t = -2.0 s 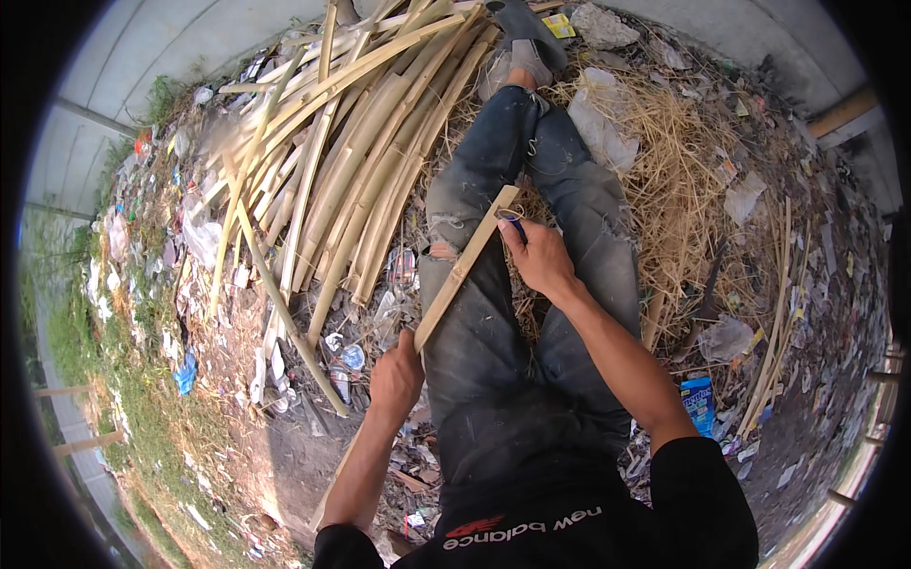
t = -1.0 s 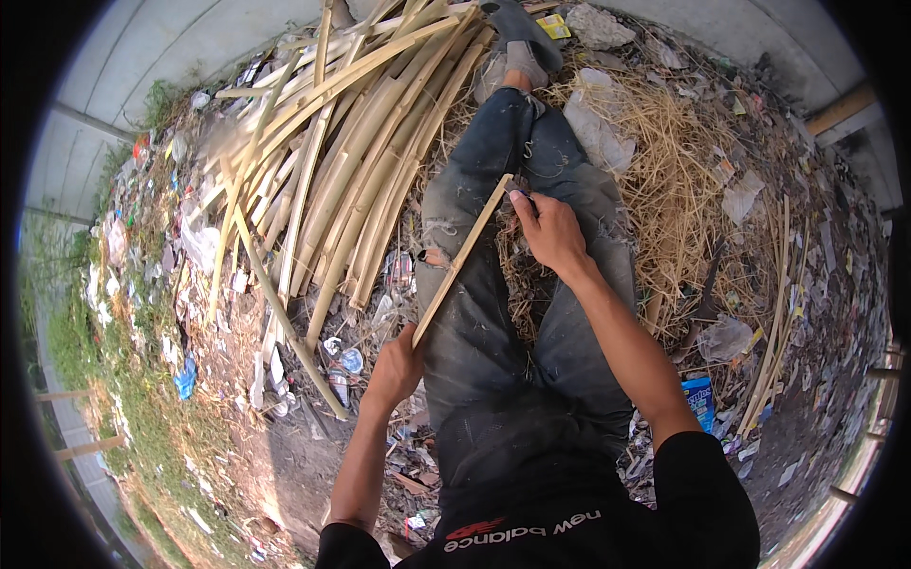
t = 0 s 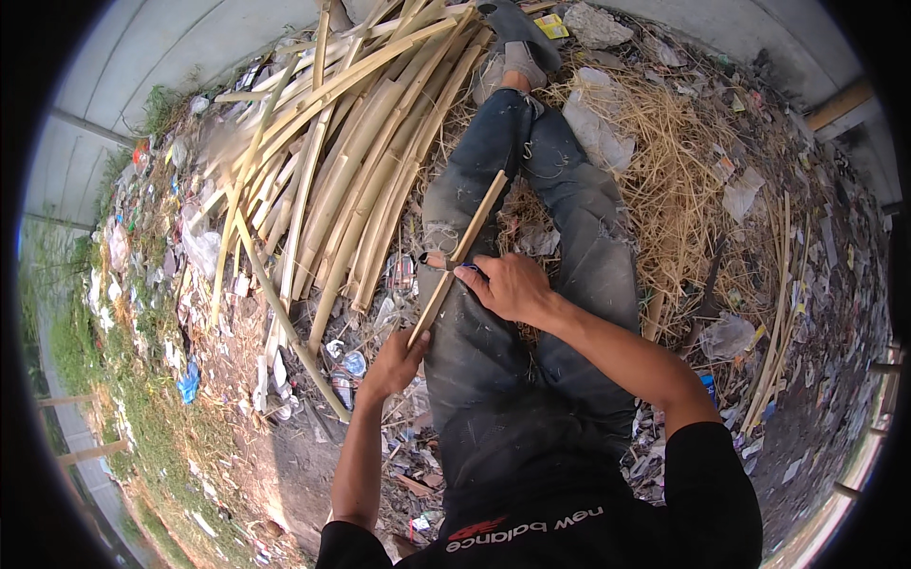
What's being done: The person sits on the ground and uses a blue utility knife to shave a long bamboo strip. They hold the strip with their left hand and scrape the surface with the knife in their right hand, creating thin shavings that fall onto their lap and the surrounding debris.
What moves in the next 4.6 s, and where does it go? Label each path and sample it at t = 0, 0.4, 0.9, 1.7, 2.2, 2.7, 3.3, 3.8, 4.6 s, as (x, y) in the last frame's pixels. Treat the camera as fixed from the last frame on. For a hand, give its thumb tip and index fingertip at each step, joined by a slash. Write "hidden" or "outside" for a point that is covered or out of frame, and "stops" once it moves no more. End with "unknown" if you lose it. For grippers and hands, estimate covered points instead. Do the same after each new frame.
long split bamboo strip: (419, 331) (419, 331) (420, 331) (420, 333) (401, 359) (250, 226) (528, 8) (709, 73) (681, 85)
blue utility knife: (474, 270) (481, 252) (480, 249) (491, 243) (523, 242) (541, 292) (658, 243) (667, 271) (649, 267)
left hand: (427, 333)/(420, 351) (426, 336)/(420, 362) (428, 332)/(420, 358) (427, 338)/(420, 366) (409, 359)/(400, 383) (143, 228)/(109, 278) outside/(583, 32) (718, 64)/(728, 127) (694, 63)/(704, 120)
right hand: (464, 256)/(489, 269) (466, 238)/(485, 257) (460, 246)/(484, 267) (470, 248)/(487, 262) (503, 270)/(518, 244) (509, 295)/(503, 304) (646, 251)/(640, 257) (655, 270)/(668, 270) (637, 267)/(653, 268)

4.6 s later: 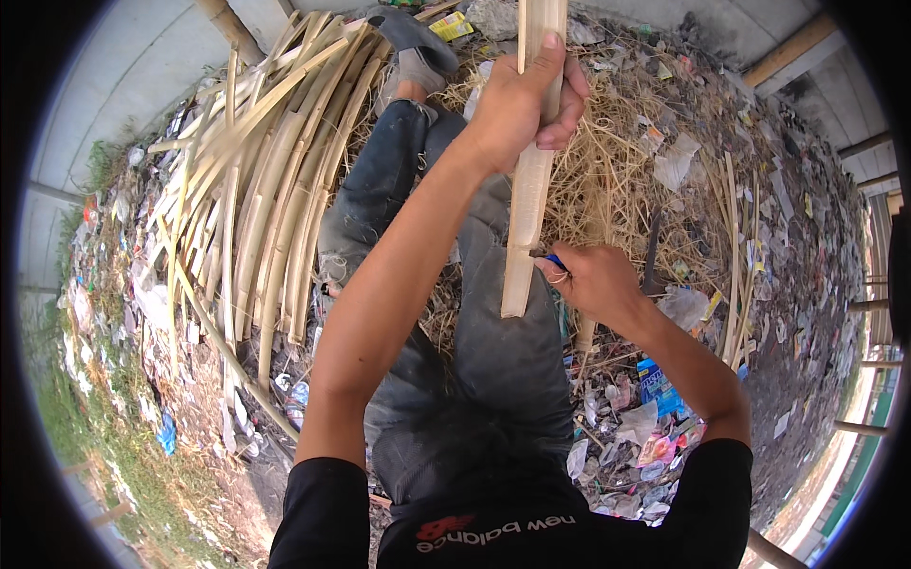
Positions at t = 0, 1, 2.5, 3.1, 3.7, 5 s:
long split bamboo strip: (541, 60) (518, 58) (494, 49) (492, 43) (497, 51) (471, 65)
blue utility knife: (555, 262) (548, 251) (589, 233) (537, 302) (544, 247) (519, 270)
left hand: (551, 30)/(579, 93) (524, 18)/(556, 72) (498, 23)/(530, 76) (501, 15)/(536, 73) (510, 20)/(521, 90) (496, 104)/(475, 121)
right hand: (540, 265)/(563, 262) (535, 255)/(558, 252) (574, 250)/(595, 228) (524, 303)/(544, 303) (524, 252)/(544, 248) (498, 287)/(520, 282)

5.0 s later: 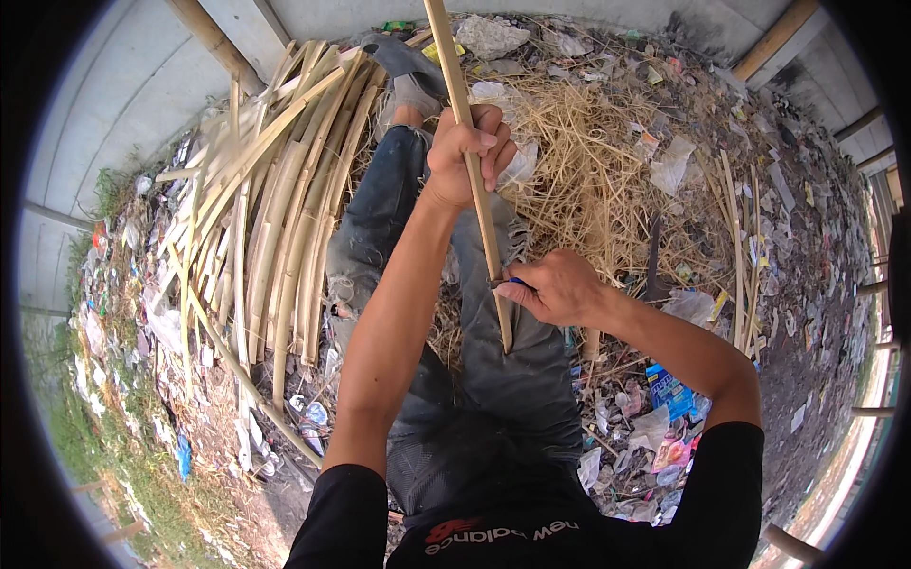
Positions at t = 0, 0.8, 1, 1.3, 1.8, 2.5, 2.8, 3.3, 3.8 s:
long split bamboo strip: (457, 92) (419, 76) (460, 78) (463, 71) (449, 68) (409, 74) (279, 174) (324, 376) (381, 354)
blue utility knife: (520, 284) (549, 273) (527, 261) (528, 331) (522, 329) (549, 307) (562, 265) (537, 257) (547, 244)
left hand: (483, 128)/(465, 145) (448, 88)/(429, 109) (488, 100)/(464, 117) (489, 98)/(467, 119) (478, 106)/(461, 121) (453, 67)/(445, 100) (263, 144)/(296, 148) (275, 378)/(286, 358) (365, 367)/(391, 371)
right hand: (499, 302)/(521, 295) (546, 282)/(557, 275) (520, 268)/(540, 259) (518, 323)/(544, 309) (517, 330)/(537, 317) (533, 322)/(549, 306) (525, 281)/(541, 258) (506, 260)/(517, 254) (513, 246)/(522, 236)

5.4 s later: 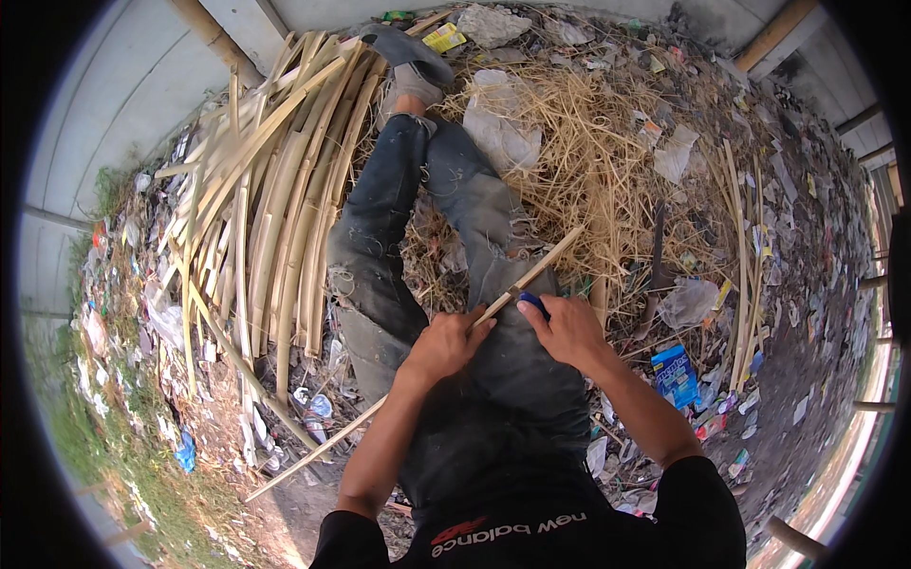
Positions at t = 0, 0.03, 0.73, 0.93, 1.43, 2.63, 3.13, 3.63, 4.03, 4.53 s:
long split bamboo strip: (431, 361) (431, 361) (424, 367) (428, 365) (434, 368) (437, 365) (440, 364) (440, 362) (441, 356) (448, 351)
blue utility knife: (532, 302) (533, 302) (585, 250) (598, 252) (528, 306) (580, 262) (580, 267) (560, 286) (561, 276) (542, 299)
left hand: (490, 324)/(485, 309) (490, 324)/(486, 310) (475, 336)/(466, 337) (477, 336)/(472, 326) (483, 336)/(474, 319) (490, 342)/(469, 316) (490, 342)/(468, 316) (487, 344)/(467, 318) (488, 340)/(468, 315) (497, 330)/(476, 306)
right hand: (524, 305)/(548, 318) (524, 304)/(548, 317) (575, 247)/(588, 268) (586, 250)/(598, 272) (519, 312)/(545, 317) (579, 262)/(579, 271) (570, 260)/(571, 274) (549, 280)/(551, 295) (552, 268)/(556, 284) (532, 287)/(545, 308)

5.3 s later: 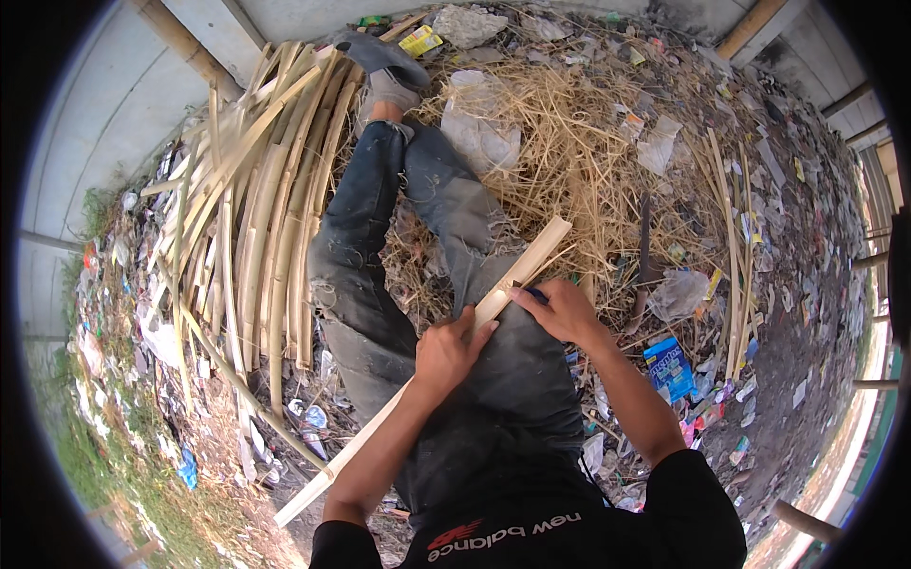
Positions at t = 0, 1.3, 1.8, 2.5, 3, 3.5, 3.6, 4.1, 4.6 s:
long split bamboo strip: (438, 354) (438, 353) (436, 356) (434, 357) (431, 360) (433, 353) (429, 356) (423, 365) (437, 365)
blue utility knife: (534, 294) (553, 271) (536, 290) (547, 281) (619, 232) (543, 275) (584, 245) (604, 241) (531, 300)
left hand: (492, 328)/(470, 310) (492, 330)/(469, 307) (490, 333)/(467, 307) (486, 337)/(464, 311) (479, 344)/(458, 315) (482, 336)/(460, 307) (480, 337)/(458, 308) (465, 353)/(445, 322) (475, 335)/(463, 330)
right hand: (514, 291)/(537, 312) (541, 270)/(557, 278) (528, 293)/(543, 294) (541, 278)/(553, 281) (608, 218)/(613, 238) (532, 274)/(549, 276) (575, 236)/(581, 253) (594, 234)/(598, 249) (521, 301)/(540, 299)

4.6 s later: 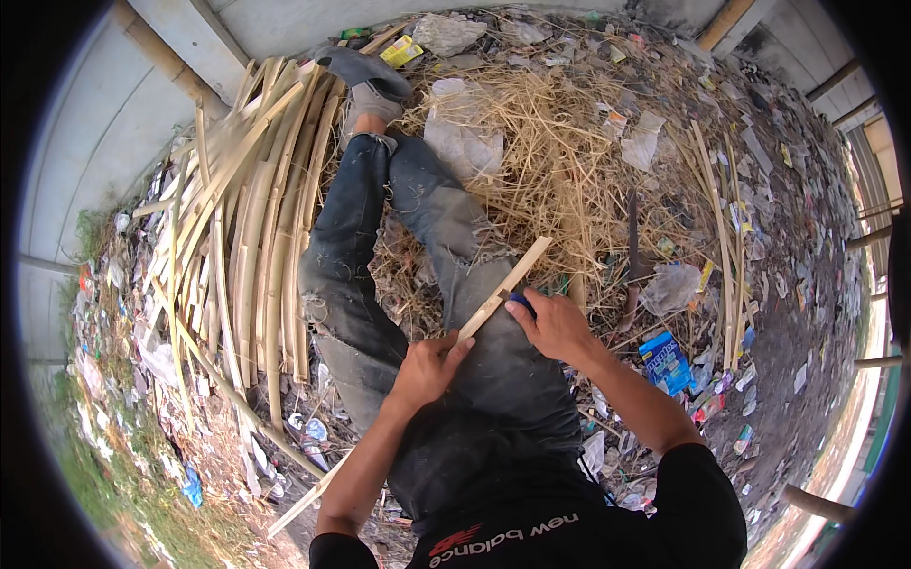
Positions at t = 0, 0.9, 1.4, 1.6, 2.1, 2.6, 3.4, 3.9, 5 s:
blue utility knife: (521, 303) (537, 269) (579, 242) (555, 258) (535, 270) (551, 252) (512, 296) (509, 304) (521, 289)
left hand: (467, 341)/(455, 336) (462, 333)/(446, 365) stops
right hand: (511, 304)/(530, 302) (522, 267)/(531, 273) (568, 237)/(574, 247) (552, 260)/(555, 257) (526, 263)/(531, 264) (542, 244)/(548, 264) (495, 294)/(511, 314) (490, 302)/(514, 319) (513, 281)/(525, 291)

